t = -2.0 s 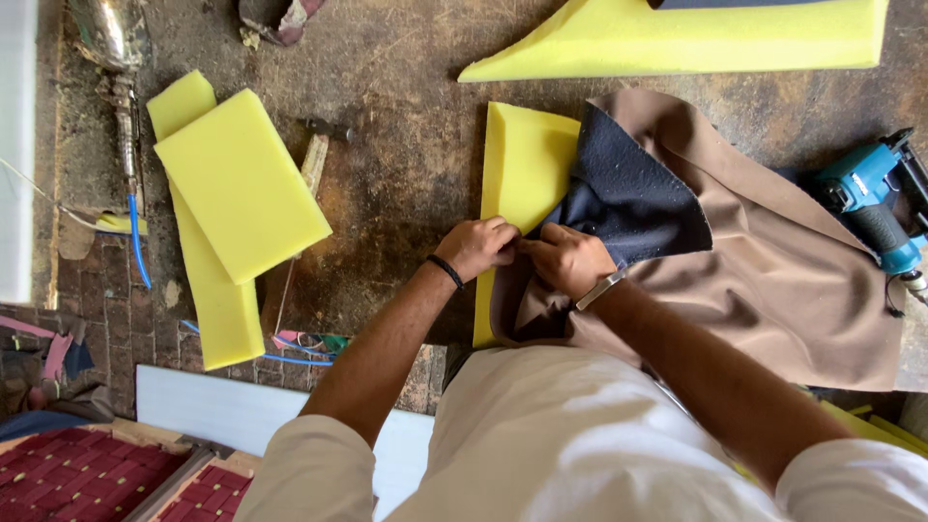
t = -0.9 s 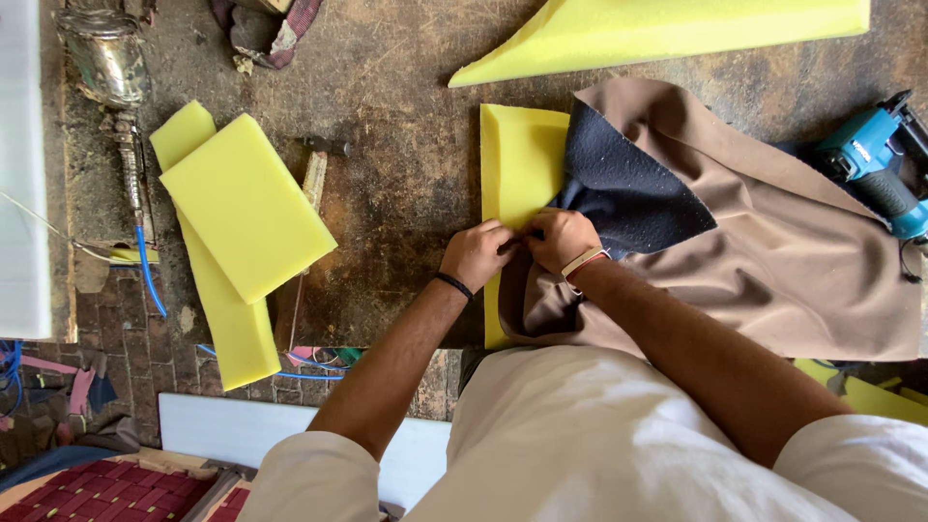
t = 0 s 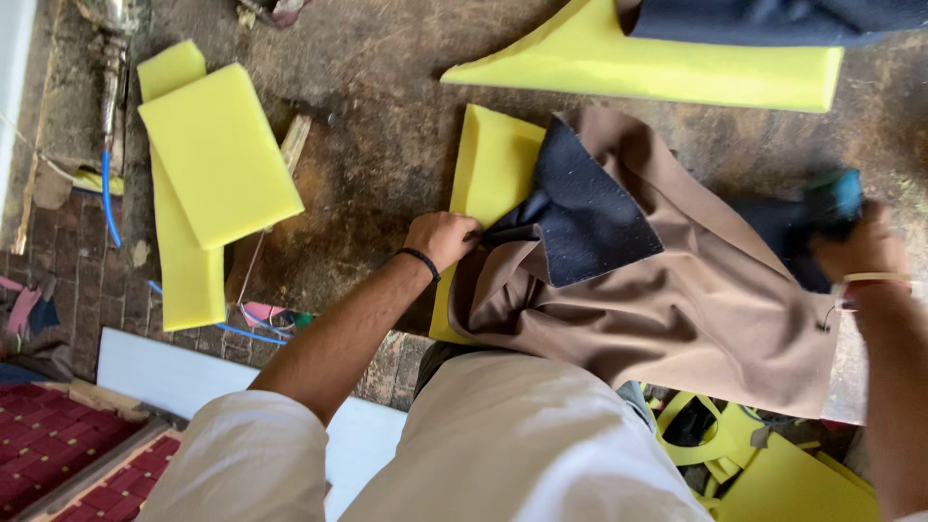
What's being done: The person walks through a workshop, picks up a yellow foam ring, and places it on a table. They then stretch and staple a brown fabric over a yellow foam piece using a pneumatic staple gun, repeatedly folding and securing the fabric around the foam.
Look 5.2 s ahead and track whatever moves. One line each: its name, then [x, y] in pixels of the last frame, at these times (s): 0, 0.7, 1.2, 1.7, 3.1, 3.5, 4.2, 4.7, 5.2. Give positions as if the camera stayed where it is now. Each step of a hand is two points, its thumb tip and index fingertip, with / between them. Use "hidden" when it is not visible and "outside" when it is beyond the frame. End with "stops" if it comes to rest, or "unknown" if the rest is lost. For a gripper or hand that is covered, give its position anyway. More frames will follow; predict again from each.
brown fabric with dark blue backing: [638, 268] [624, 260] [629, 256] [629, 252] [639, 261] [650, 256] [648, 250] [643, 251] [640, 247]
blue pneumatic staple gun: [834, 210] [538, 225] [539, 233] [524, 239] [554, 215] [532, 218] [530, 221] [526, 228] [546, 224]
left hand: [476, 243]/[475, 237] [495, 235]/[494, 234] [499, 235]/[501, 234] [442, 181]/[445, 180] [505, 288]/[503, 277] stops
right hand: [802, 235]/[861, 191] [544, 253]/[563, 240] [551, 255]/[569, 247] [541, 257]/[552, 251] [554, 230]/[571, 235] [540, 243]/[565, 233] [542, 243]/[569, 237] [541, 250]/[568, 244] [556, 246]/[590, 232]

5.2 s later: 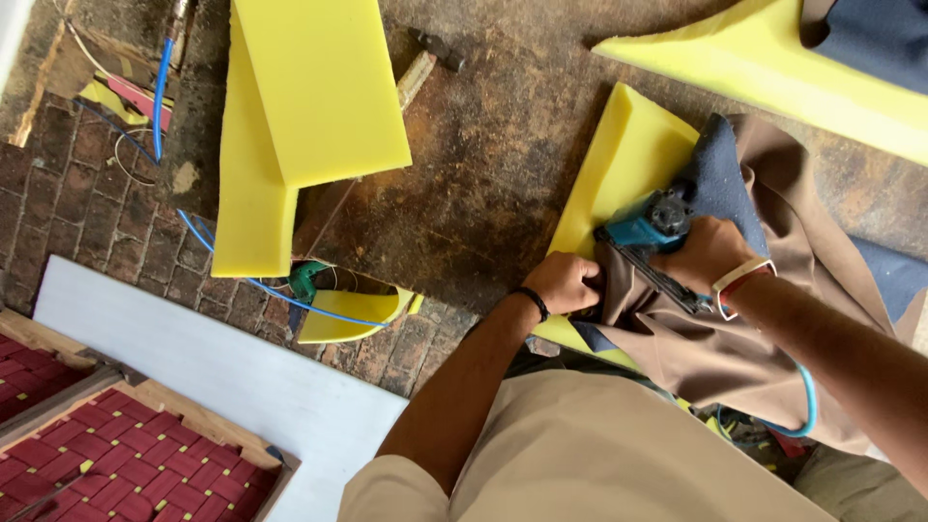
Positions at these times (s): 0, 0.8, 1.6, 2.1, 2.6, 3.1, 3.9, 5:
brown fabric with dark blue backing: [754, 276] [749, 280] [709, 267] [723, 269] [722, 278] [714, 277] [734, 276] [664, 254]
blue pneumatic staple gun: [655, 235] [676, 235] [878, 229] [901, 268] [901, 268] [901, 268] outside outside
left hand: [590, 297]/[592, 282] [580, 282]/[584, 266] [543, 184]/[552, 166] [541, 176]/[533, 174] [549, 200]/[521, 198] [508, 202]/[501, 192] [650, 278]/[644, 257] [649, 287]/[653, 279]
right hand: [651, 258]/[684, 250] [657, 259]/[697, 252] [837, 247]/[876, 222] [632, 271]/[651, 226] [629, 275]/[650, 225] [635, 275]/[652, 225] [887, 290]/[912, 264] [671, 234]/[670, 217]

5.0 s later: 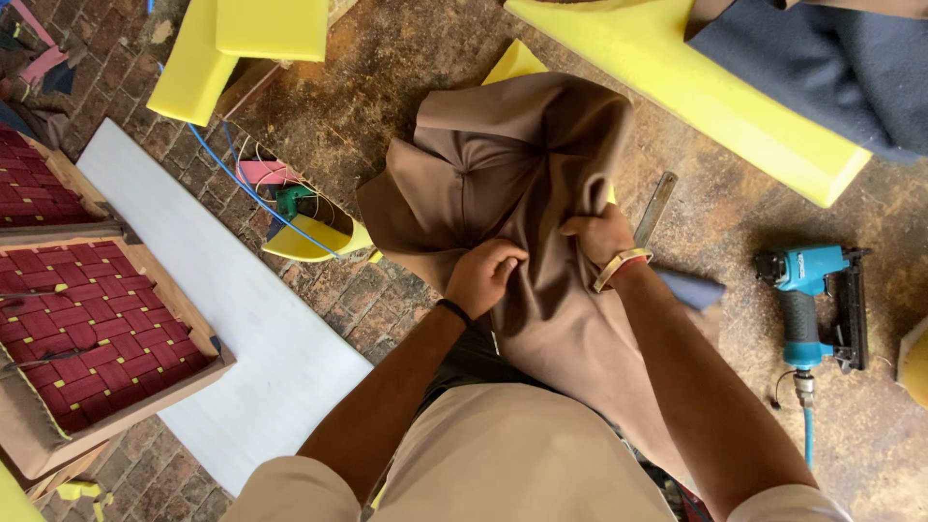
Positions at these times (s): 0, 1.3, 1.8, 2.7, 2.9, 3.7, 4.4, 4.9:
brown fabric with dark blue backing: [536, 232] [545, 239] [555, 247] [557, 268] [525, 227] [478, 215] [479, 204] [492, 190]
left hand: [518, 260]/[523, 254] [530, 199]/[543, 191] [541, 205]/[547, 193] [545, 271]/[559, 257] [533, 263]/[546, 253] [469, 261]/[480, 255] [378, 118]/[390, 110] [604, 302]/[613, 300]
right hand: [567, 227]/[580, 216] [556, 246]/[569, 245] [556, 269]/[579, 273] [597, 351]/[618, 314] [562, 244]/[563, 230] [551, 256]/[551, 256] [542, 245]/[545, 251] outside

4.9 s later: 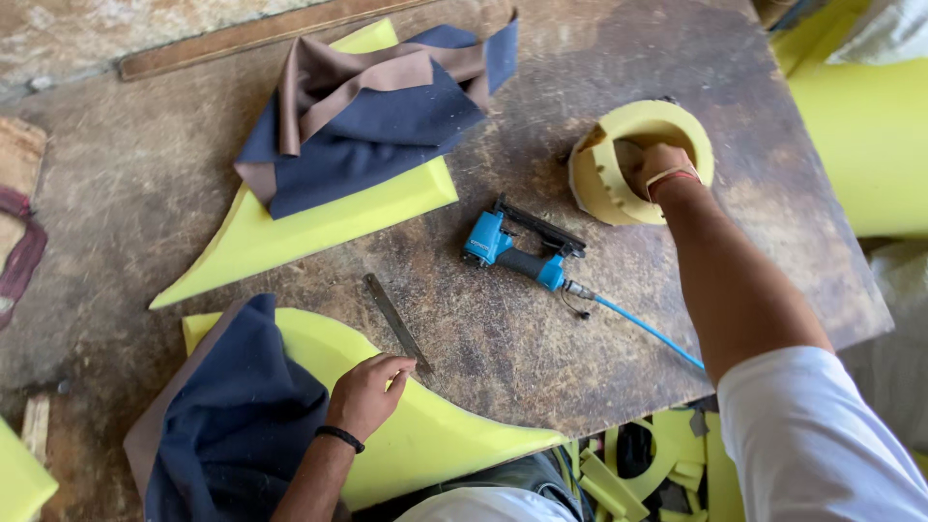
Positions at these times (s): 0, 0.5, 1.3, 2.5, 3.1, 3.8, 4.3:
brown fabric with dark blue backing: [232, 413] [213, 424] [259, 444] [315, 465] [280, 479] outside [269, 518]
left hand: [404, 372]/[411, 361] [306, 399]/[307, 386] [370, 364]/[379, 362] [174, 486]/[190, 478] [312, 473]/[308, 415] [281, 471]/[289, 475] [208, 483]/[216, 489]
right hand: [626, 164]/[641, 165] [624, 164]/[617, 160] outside [306, 474]/[307, 463] [313, 481]/[315, 470] [312, 496]/[314, 483] [303, 507]/[305, 493]

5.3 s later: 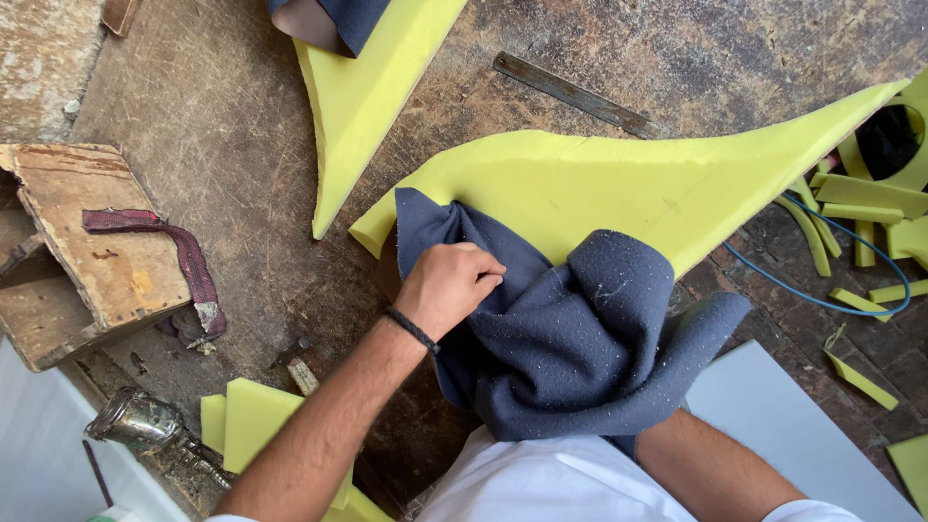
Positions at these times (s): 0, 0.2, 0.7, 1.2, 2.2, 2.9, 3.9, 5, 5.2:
brown fabric with dark blue backing: [551, 334] [551, 334] [575, 336] [538, 293] [508, 309] [533, 310] [505, 274] [485, 263] [489, 262]
left hand: [499, 277]/[498, 270] [503, 274]/[500, 264] [518, 232]/[519, 225] [535, 212]/[545, 203] [539, 237]/[553, 217] [561, 236]/[543, 216] [557, 197]/[551, 192] [528, 187]/[524, 180] [531, 185]/[527, 181]
right hand: [563, 304]/[552, 295] [565, 304]/[554, 294] [680, 355]/[673, 344] [561, 202]/[561, 188] [539, 233]/[540, 225] [567, 215]/[565, 211] [563, 186]/[563, 176] [539, 167]/[538, 162] [541, 171]/[543, 161]

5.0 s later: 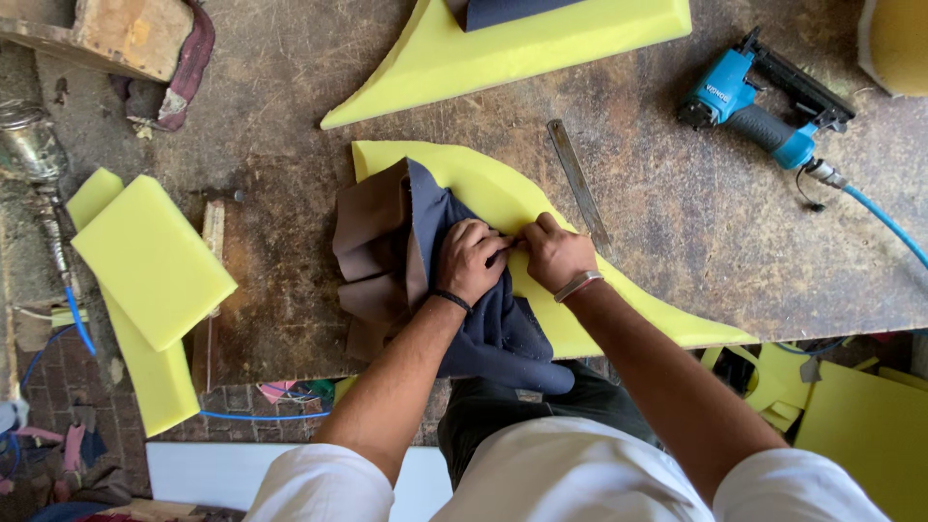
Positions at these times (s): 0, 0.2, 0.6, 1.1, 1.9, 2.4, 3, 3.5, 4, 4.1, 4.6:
brown fabric with dark blue backing: [435, 276] [438, 277] [439, 272] [446, 266] [449, 264] [459, 252] [458, 253] [466, 253] [460, 254] [459, 254] [447, 256]
blue pneumatic staple gun: [757, 101] [757, 101] [759, 81] [678, 156] [574, 216] [574, 205] [578, 204] [584, 185] [549, 215] [546, 214] [702, 144]
left hand: [507, 249]/[508, 243] [510, 250]/[510, 245] [519, 243]/[518, 242] [526, 234]/[523, 232] [539, 232]/[533, 229] [543, 222]/[538, 222] [541, 223]/[539, 222] [546, 220]/[544, 220] [533, 219]/[532, 213] [533, 220]/[531, 210] [519, 218]/[517, 219]
right hand: [524, 242]/[527, 238] [523, 245]/[530, 239] [713, 149]/[772, 75] [680, 190]/[704, 168] [609, 232]/[613, 219] [615, 218]/[629, 209] [612, 225]/[626, 212] [602, 207]/[616, 207] [600, 225]/[601, 219] [596, 224]/[602, 221] [702, 177]/[724, 156]

